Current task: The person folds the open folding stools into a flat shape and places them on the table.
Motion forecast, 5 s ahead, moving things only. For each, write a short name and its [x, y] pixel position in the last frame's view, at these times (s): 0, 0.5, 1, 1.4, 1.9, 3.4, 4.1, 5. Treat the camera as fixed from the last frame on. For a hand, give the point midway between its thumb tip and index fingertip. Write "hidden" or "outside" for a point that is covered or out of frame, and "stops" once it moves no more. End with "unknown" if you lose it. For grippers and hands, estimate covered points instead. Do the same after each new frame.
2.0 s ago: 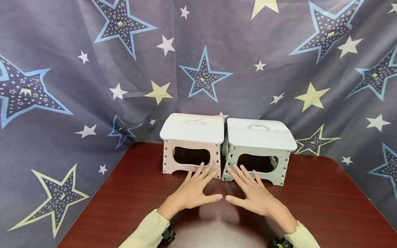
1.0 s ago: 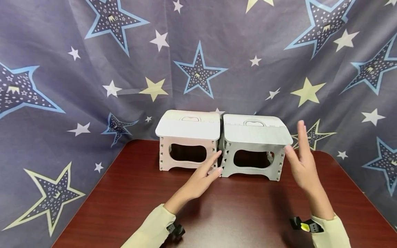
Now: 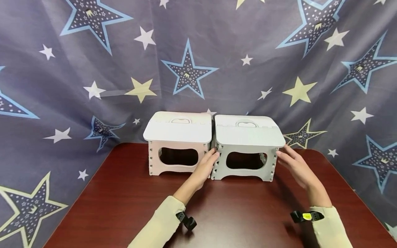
pale blue folding stool: [247, 145] [247, 145] [248, 146] [249, 147] [251, 149] [259, 153] stops
left hand: [212, 150] [212, 150] [212, 150] [213, 151] [215, 152] [224, 155] [223, 157] [223, 161]
right hand: [272, 146] [269, 152] [268, 152] [268, 153] [272, 157] [281, 162] [280, 163] [278, 165]

